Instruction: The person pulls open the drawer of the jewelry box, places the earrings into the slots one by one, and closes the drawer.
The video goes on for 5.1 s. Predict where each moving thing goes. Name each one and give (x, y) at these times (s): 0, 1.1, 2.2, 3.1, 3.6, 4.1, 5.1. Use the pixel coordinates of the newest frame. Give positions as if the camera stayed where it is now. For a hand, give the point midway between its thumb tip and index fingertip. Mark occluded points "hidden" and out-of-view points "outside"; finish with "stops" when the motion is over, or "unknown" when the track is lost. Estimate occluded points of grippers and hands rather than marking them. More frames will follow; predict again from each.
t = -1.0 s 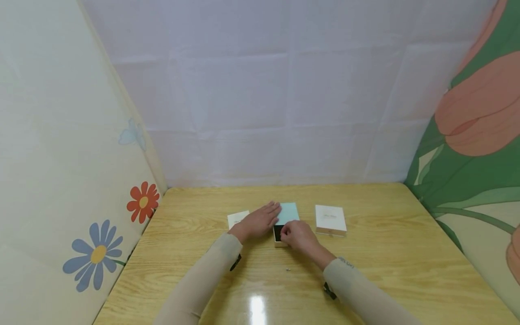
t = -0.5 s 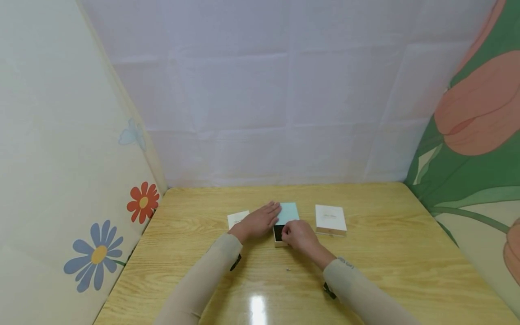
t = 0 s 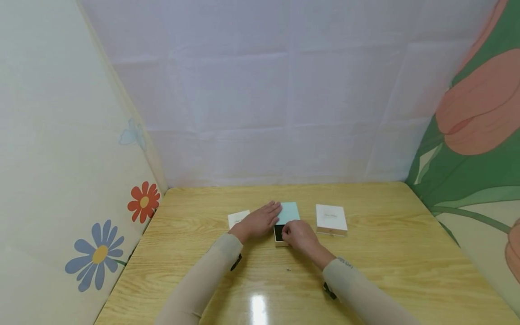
right hand: (288, 238) (288, 236) (289, 236) (292, 272) stops

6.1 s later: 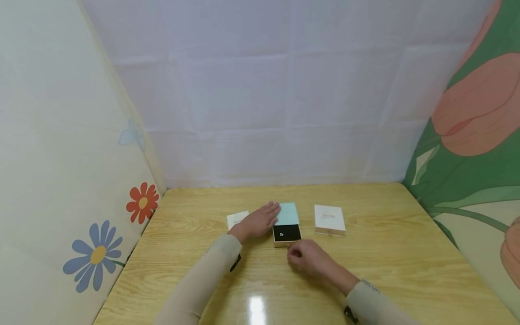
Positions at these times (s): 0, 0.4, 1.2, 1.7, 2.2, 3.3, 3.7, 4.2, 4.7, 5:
small silver earring: (288, 258) (289, 248) (291, 238) (293, 234) stops
right hand: (293, 263) (294, 254) (296, 238) (298, 236) (298, 236) (301, 238) (298, 237) (299, 235) (298, 233) (297, 230)

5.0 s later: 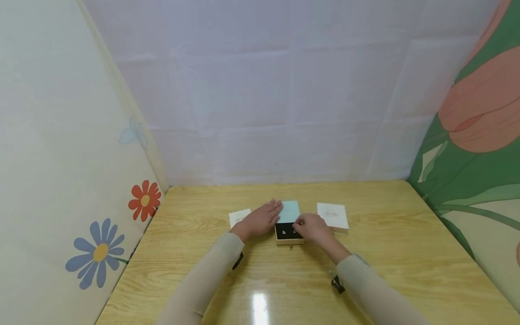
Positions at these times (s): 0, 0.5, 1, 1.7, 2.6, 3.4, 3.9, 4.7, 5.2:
right hand: (299, 228) (299, 230) (299, 239) (299, 253) (293, 251) (293, 248) (292, 246) stops

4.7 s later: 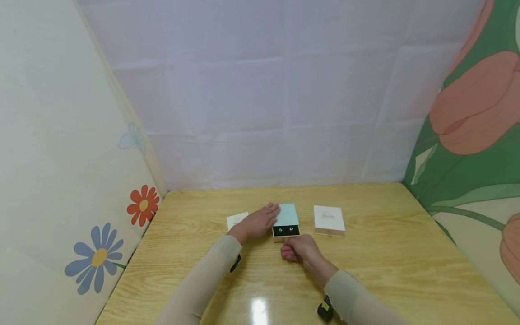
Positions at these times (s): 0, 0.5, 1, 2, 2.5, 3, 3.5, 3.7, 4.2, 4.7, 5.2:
right hand: (289, 246) (289, 244) (289, 243) (289, 239) (288, 238) (287, 236) stops

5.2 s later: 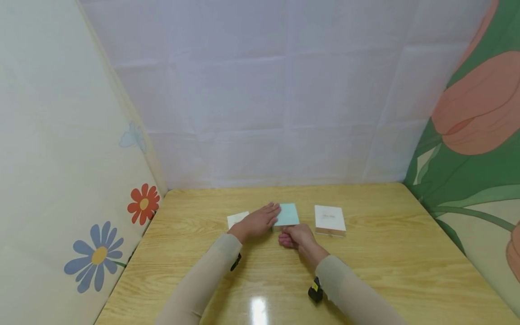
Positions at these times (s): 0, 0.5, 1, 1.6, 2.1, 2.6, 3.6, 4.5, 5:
left hand: (283, 215) (283, 215) (283, 215) (284, 214) (284, 214) (288, 214) (313, 214) (324, 214) (326, 216)
right hand: (287, 233) (286, 233) (287, 234) (292, 233) (302, 230) (315, 232) (333, 240) stops

